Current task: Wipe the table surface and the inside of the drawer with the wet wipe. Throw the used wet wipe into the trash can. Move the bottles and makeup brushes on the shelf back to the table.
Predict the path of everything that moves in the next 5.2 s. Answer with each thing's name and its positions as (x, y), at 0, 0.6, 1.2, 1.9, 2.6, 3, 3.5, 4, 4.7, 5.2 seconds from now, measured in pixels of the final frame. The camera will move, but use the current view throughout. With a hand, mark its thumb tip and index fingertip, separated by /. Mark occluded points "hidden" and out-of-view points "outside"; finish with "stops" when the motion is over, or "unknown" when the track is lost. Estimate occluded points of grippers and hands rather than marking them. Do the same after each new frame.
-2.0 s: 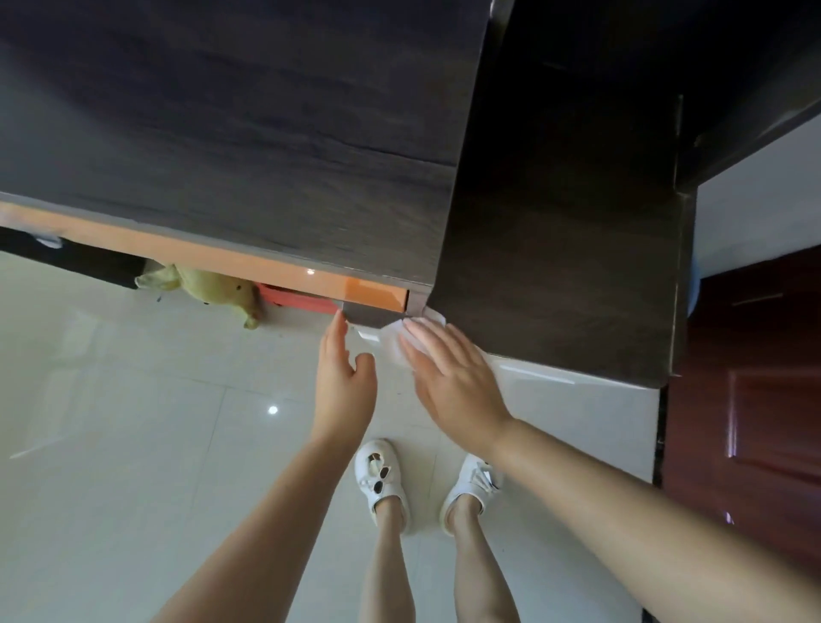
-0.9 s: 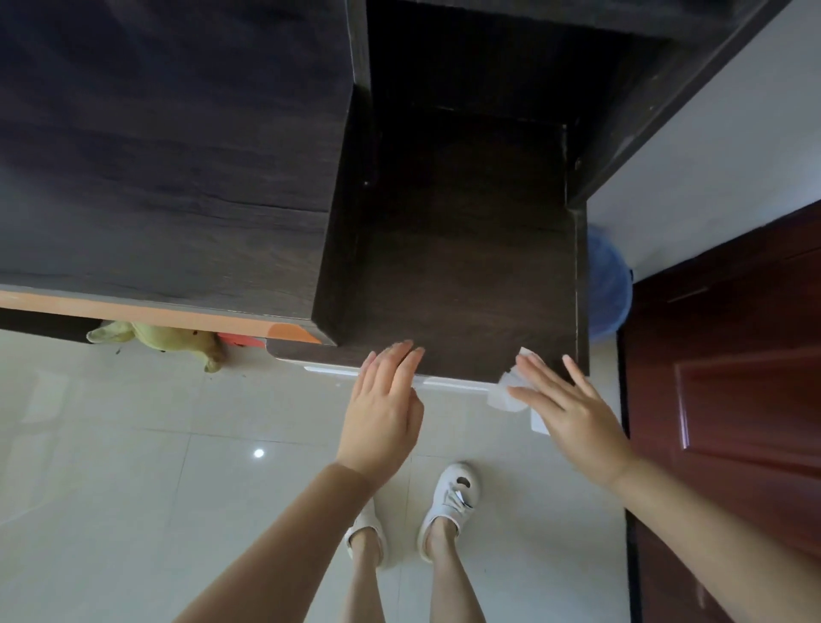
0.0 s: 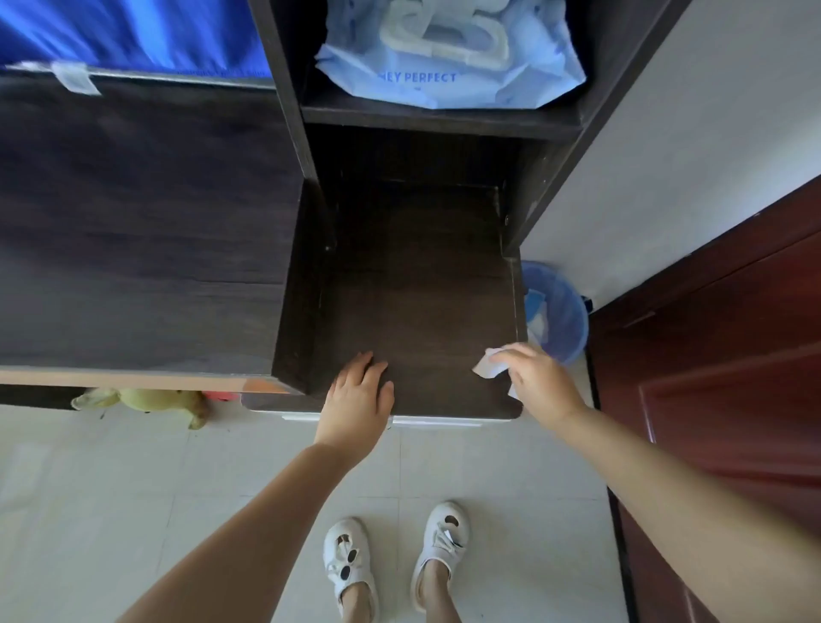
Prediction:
white wet wipe: (496, 366) outside (724, 311) (519, 330) (519, 327) (519, 327) (519, 327) hidden hidden hidden
white jar with teal stripe: hidden outside outside outside outside outside outside outside hidden (58, 127)
clear jar with rose-gold lid: hidden outside outside outside outside outside outside outside outside (233, 145)
left hand: (385, 378)/(381, 357) (587, 305)/(584, 285) (644, 331)/(633, 324) (528, 386)/(528, 358) (651, 278)/(629, 242) (703, 240)/(628, 185) outside unknown
right hand: (514, 375)/(489, 356) outside (767, 302)/(738, 293) (544, 340)/(534, 331) (675, 254)/(661, 226) (818, 193)/(723, 147) outside unknown

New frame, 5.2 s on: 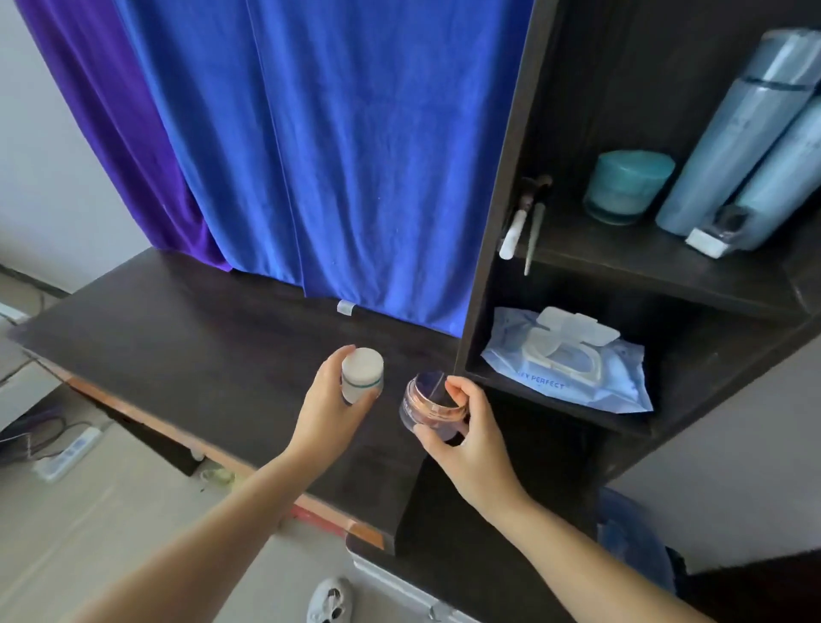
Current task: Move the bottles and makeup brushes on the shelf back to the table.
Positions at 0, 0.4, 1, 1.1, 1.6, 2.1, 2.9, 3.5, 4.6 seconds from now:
white jar with teal stripe: (362, 375) (383, 351) (402, 337) (397, 330) stops
clear jar with rose-gold lid: (435, 405) (425, 365) (439, 355) (431, 345) (434, 347) stops
teal jar: (627, 186) (627, 186) (627, 186) (627, 186) (627, 186) (642, 175) (395, 344) (394, 359) (398, 358)
small glass bottle with black cap: (717, 233) (717, 233) (717, 233) (717, 233) (717, 233) (709, 233) (458, 383) (425, 380) (424, 373)
white-handled makeup brush: (518, 224) (518, 224) (518, 224) (518, 224) (518, 224) (518, 224) (518, 224) (518, 224) (534, 194)
green-handled makeup brush: (535, 227) (535, 227) (535, 227) (535, 227) (535, 227) (535, 227) (535, 227) (535, 227) (563, 243)
left hand: (378, 388)/(355, 346) (385, 353)/(379, 330) (387, 340)/(385, 306) (380, 327)/(379, 300) (611, 188)/(637, 140) (655, 198)/(621, 146) (401, 375)/(417, 311) (397, 374)/(391, 337) (508, 234)/(505, 229)
right hand: (413, 432)/(439, 383) (398, 360)/(434, 347) (409, 347)/(444, 329) (404, 341)/(436, 319) (693, 240)/(690, 216) (694, 231)/(731, 221) (442, 391)/(453, 365) (414, 381)/(431, 372) (541, 217)/(558, 226)

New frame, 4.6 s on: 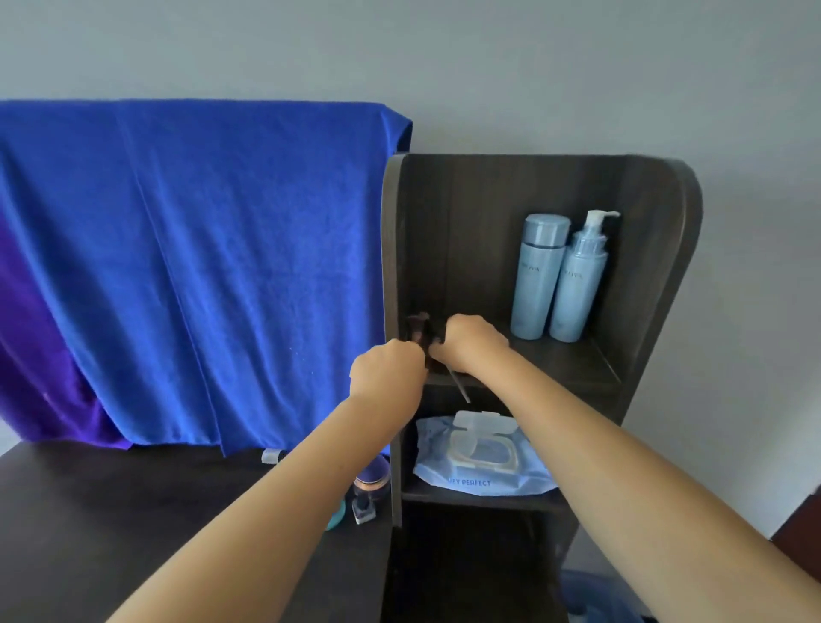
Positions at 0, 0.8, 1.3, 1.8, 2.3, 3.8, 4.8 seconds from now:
white-handled makeup brush: (416, 337) (290, 431) (239, 485) (249, 489) (197, 459) hidden hidden
green-handled makeup brush: (449, 365) (354, 452) (289, 515) (306, 514) (301, 532) stops
tall blue capped bottle: (538, 276) (538, 276) (538, 276) (538, 276) (538, 276) (411, 331) (168, 474)
blue pump bottle: (579, 281) (579, 281) (579, 281) (579, 281) (579, 281) (473, 305) (227, 474)
left hand: (405, 368)/(402, 363) (288, 474)/(280, 475) (239, 509)/(229, 520) (264, 519)/(248, 522) (354, 424)/(356, 419) (409, 363)/(394, 320) (161, 492)/(157, 465)
right hand: (428, 346)/(443, 349) (345, 469)/(351, 468) (278, 501)/(287, 510) (291, 496)/(306, 507) (437, 404)/(422, 398) (444, 330)/(470, 290) (213, 497)/(232, 476)

